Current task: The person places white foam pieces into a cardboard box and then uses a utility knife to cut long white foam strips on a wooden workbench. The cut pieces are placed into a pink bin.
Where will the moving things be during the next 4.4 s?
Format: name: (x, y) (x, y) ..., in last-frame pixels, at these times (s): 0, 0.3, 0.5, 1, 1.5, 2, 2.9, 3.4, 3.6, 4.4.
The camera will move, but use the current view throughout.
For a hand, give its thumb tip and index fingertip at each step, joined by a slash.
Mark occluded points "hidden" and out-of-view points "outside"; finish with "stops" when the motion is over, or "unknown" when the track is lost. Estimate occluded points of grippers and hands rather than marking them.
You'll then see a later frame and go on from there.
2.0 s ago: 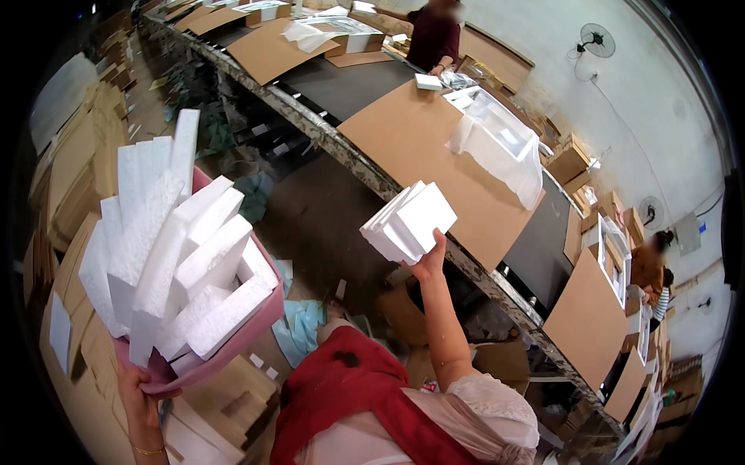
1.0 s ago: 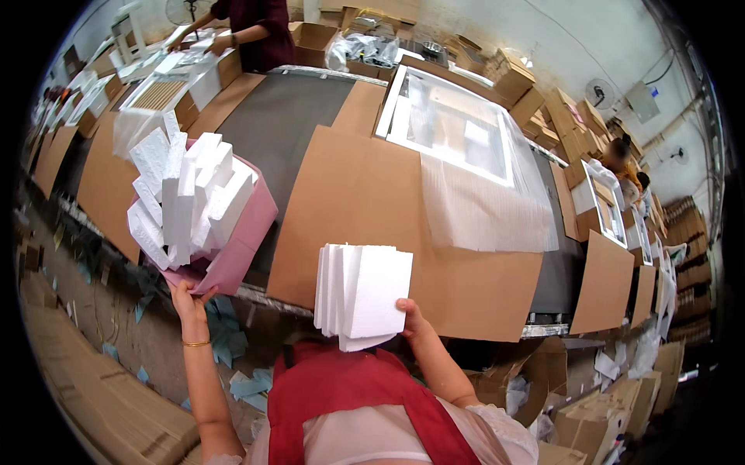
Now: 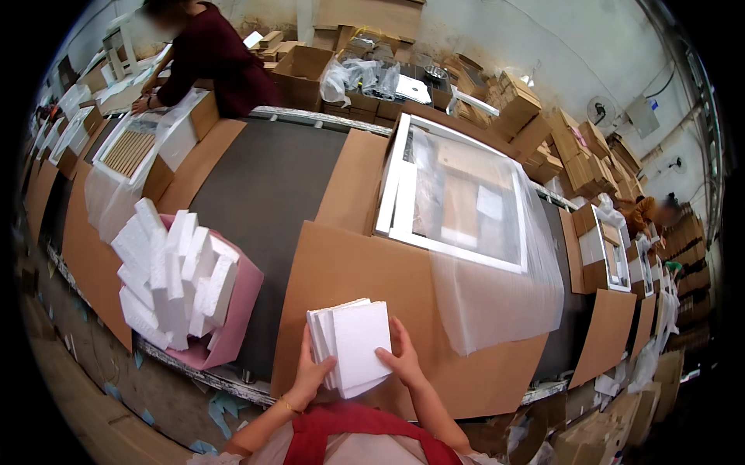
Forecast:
stack of white foam pieces: (349, 345) (356, 337) (336, 332) (331, 325) (329, 338) (321, 345) (327, 344) (332, 334) stops
white foam block: hidden hidden (409, 306) (418, 142) (417, 143) (415, 140) (415, 136) (408, 141) stops
white foam block: hidden hidden hidden (393, 340) (396, 300) stops
left hand: (340, 361)/(311, 325) (357, 369)/(317, 328) (329, 358)/(293, 317) (324, 339)/(298, 318) (317, 342)/(297, 330) (308, 351)/(286, 335) (316, 348)/(292, 335) (322, 339)/(301, 331) (325, 339)/(305, 331) (321, 337)/(296, 331)
right hand: (377, 349)/(389, 319) (358, 370)/(384, 324) (401, 326)/(422, 278) (405, 141)/(421, 134) (407, 137)/(426, 134) (395, 144)/(420, 130) (402, 146)/(406, 118) (401, 164)/(401, 137) (399, 156)/(403, 133) (389, 125)/(403, 120)

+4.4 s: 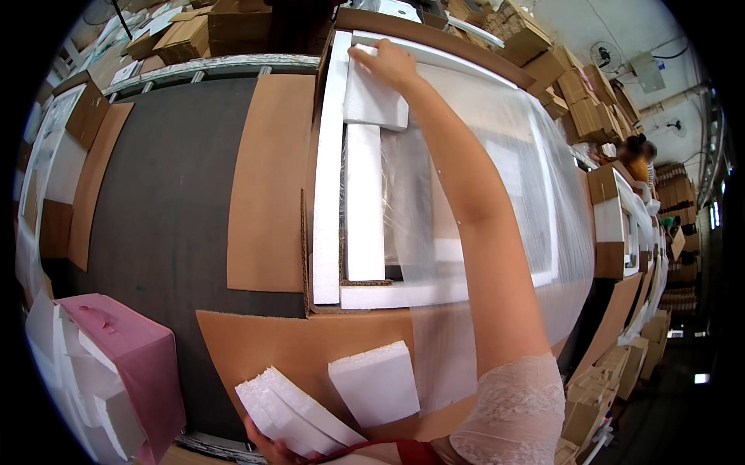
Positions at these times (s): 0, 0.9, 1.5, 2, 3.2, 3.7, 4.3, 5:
stack of white foam pieces: (294, 415) (296, 416) (293, 414) (296, 414) (313, 408) (315, 445) (263, 443) outside
white foam block: (375, 384) (375, 384) (375, 384) (375, 384) (368, 397) hidden hidden hidden
translucent white wrapping sheet: (483, 221) (474, 221) (472, 219) (476, 219) (508, 335) stops
left hand: (279, 437)/(252, 403) (284, 438)/(257, 410) (281, 440)/(248, 411) (282, 438)/(254, 409) (344, 431)/(278, 412) (325, 459)/(271, 425) (284, 447)/(219, 444) outside
right hand: (348, 57)/(374, 48) (430, 45)/(432, 49) (456, 82)/(471, 86) (458, 88)/(471, 89) (360, 415)/(386, 374) outside/(348, 435) (243, 353)/(214, 295) (134, 414)/(149, 360)

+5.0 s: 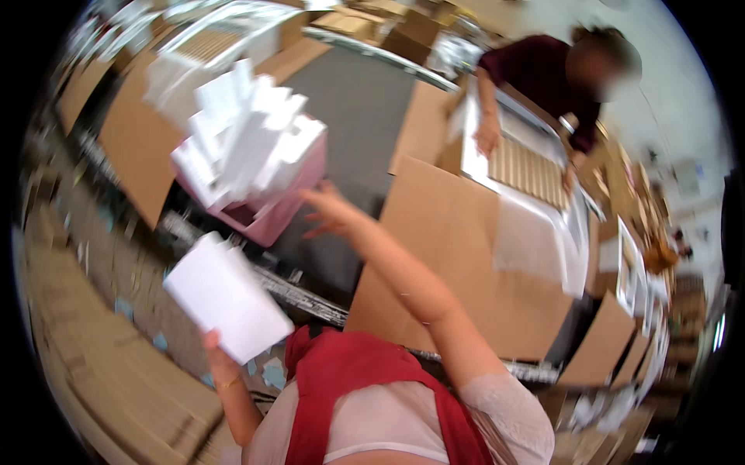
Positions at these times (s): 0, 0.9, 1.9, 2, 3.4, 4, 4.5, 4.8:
pink fabric bin: (262, 184) (300, 160) (514, 280) (515, 286) (517, 59) stops
stack of white foam pieces: (227, 298) (198, 253) (464, 343) (476, 347) (537, 330) (578, 315) (560, 301) hidden
white foam block: hidden hidden hidden hidden (532, 320) (584, 307) (620, 229) (616, 231)
left hand: (214, 333)/(216, 303) (172, 276)/(192, 261) (440, 373)/(444, 339) (456, 377)/(458, 342) (536, 343)/(522, 313) (581, 323)/(569, 304) (568, 311)/(550, 297) unknown
right hand: (296, 194)/(318, 181) (313, 193)/(342, 181) (597, 349)/(597, 328) (599, 348)/(598, 329) (531, 331)/(544, 314) (590, 319)/(587, 306) (613, 232)/(620, 225) (611, 231)/(613, 225)

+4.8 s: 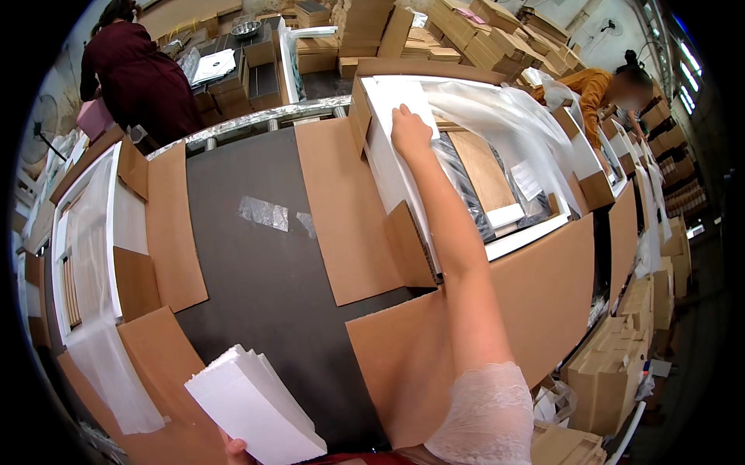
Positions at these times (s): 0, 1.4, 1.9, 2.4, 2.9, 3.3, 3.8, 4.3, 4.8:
pink fabric bin: (93, 116) (93, 116) (93, 116) (93, 116) (235, 257) (235, 246) outside outside outside
white foam block: (406, 109) (402, 111) (402, 116) (400, 115) (399, 142) (399, 142) (399, 142) (399, 142) hidden
right hand: (396, 120)/(396, 103) (383, 95)/(398, 84) (423, 140)/(410, 112) (411, 130)/(396, 104) (261, 308)/(268, 274) (327, 399)/(324, 370) outside outside outside

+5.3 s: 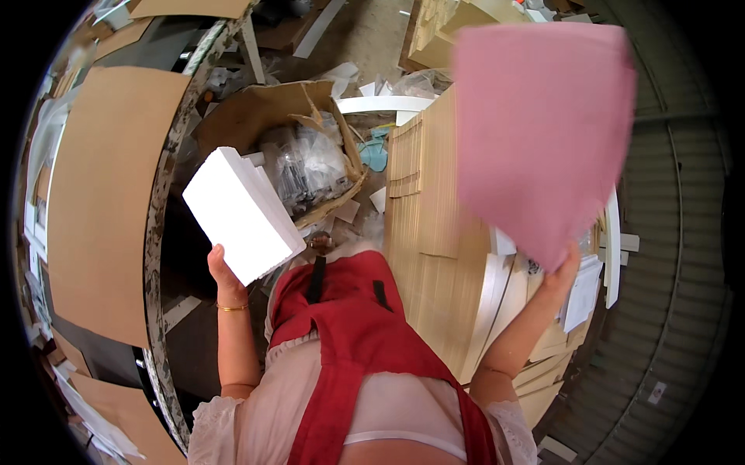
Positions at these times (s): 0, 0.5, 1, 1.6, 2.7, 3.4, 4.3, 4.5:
pink fabric bin: (541, 139) (634, 122) (612, 79) outside outside hidden hidden hidden
stack of white foam pieces: (243, 215) (296, 142) (392, 61) outside outside outside (198, 22) hidden
white foam block: hidden hidden hidden hidden hidden outside (105, 16) (104, 21)
left hand: (215, 246)/(233, 222) (275, 162)/(280, 148) (377, 66)/(372, 63) outside outside outside/(165, 13) (211, 11)/(185, 35) unknown
right hand: (567, 236)/(563, 225) (645, 190)/(644, 185) (631, 115)/(626, 112) (520, 16)/(517, 18) outside outside (107, 28)/(104, 25) (101, 30)/(99, 31)

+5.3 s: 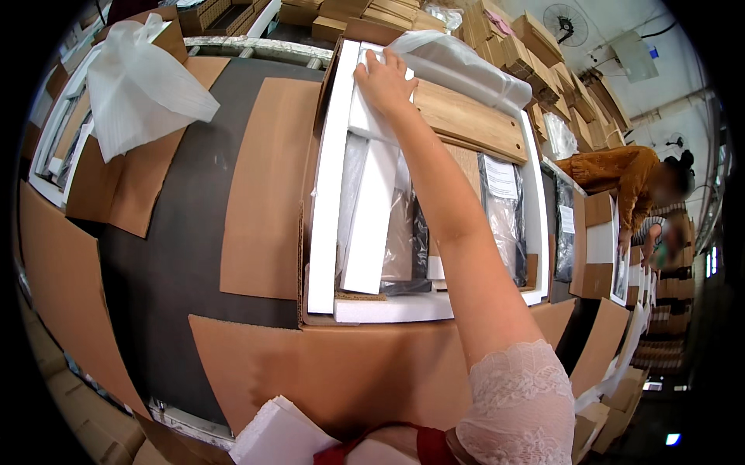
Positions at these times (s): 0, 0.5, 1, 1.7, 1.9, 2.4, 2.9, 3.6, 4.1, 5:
stack of white foam pieces: hidden hidden hidden hidden hidden hidden (279, 436) (288, 406) (327, 435) (506, 450)
right hand: (361, 67)/(370, 53) (362, 73)/(374, 56) (360, 72)/(372, 56) (463, 150)/(455, 88) (463, 155)/(455, 97) (463, 161)/(454, 96) (494, 144)/(487, 111) (328, 223)/(357, 181) (411, 389)/(419, 333) outside/(513, 446)

